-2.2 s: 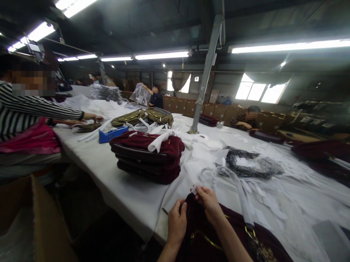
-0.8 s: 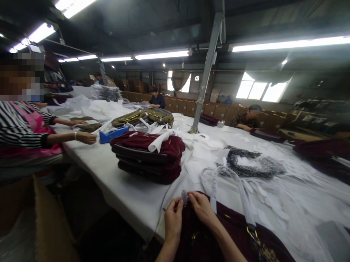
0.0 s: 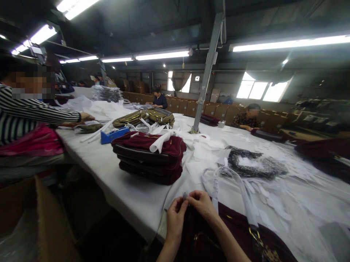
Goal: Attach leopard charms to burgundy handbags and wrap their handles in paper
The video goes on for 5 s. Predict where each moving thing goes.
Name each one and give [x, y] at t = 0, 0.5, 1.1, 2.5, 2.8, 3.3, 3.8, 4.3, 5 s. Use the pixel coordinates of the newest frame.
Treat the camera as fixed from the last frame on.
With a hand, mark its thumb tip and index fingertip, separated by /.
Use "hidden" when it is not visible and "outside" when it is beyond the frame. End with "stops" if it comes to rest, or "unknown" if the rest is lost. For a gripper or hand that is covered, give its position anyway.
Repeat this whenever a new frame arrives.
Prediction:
left hand: [186, 201]/[186, 199] [183, 201]/[185, 202] [185, 201]/[186, 200] [184, 199]/[185, 199] [187, 201]/[186, 198] [186, 202]/[187, 201] [187, 201]/[188, 201] [188, 208]/[193, 208] [188, 207]/[192, 204]
right hand: [186, 197]/[189, 201] [185, 201]/[184, 194] [189, 196]/[186, 189] [188, 199]/[187, 202] [189, 198]/[187, 200] [189, 198]/[188, 200] [192, 197]/[191, 199] stops

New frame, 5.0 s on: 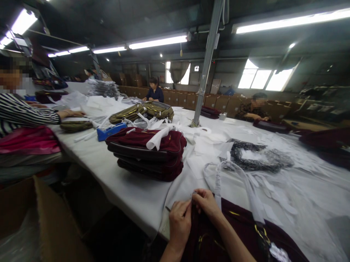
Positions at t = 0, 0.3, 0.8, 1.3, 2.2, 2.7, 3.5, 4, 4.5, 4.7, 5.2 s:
piece of clear tape: hidden hidden hidden hidden outside outside outside [191, 203] [192, 199] [193, 198] hidden
right hand: [193, 196]/[193, 199] [195, 196]/[195, 200] [194, 193]/[193, 199] [196, 191]/[193, 198] outside outside outside [193, 206]/[192, 211] [194, 201]/[195, 205] [194, 199]/[197, 208] [195, 202]/[199, 209]

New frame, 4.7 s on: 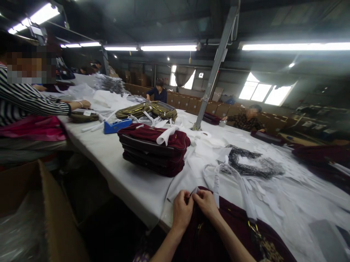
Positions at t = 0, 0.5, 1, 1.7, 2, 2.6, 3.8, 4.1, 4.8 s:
burgundy handbag with leopard charm: [232, 234] [232, 234] [232, 234] [232, 234] [232, 234] [232, 234] [247, 255] [254, 250] [235, 234]
left hand: [190, 197]/[191, 195] [191, 199]/[194, 199] [190, 197]/[192, 198] [189, 198]/[192, 199] [189, 197]/[190, 191] [192, 202]/[199, 199] unknown
right hand: [194, 194]/[196, 201] [195, 196]/[198, 202] [202, 191]/[199, 188] [194, 193]/[194, 193] [195, 193]/[194, 194] [196, 190]/[195, 192] [219, 227]/[210, 224] [225, 236]/[217, 234] [269, 210]/[268, 211]

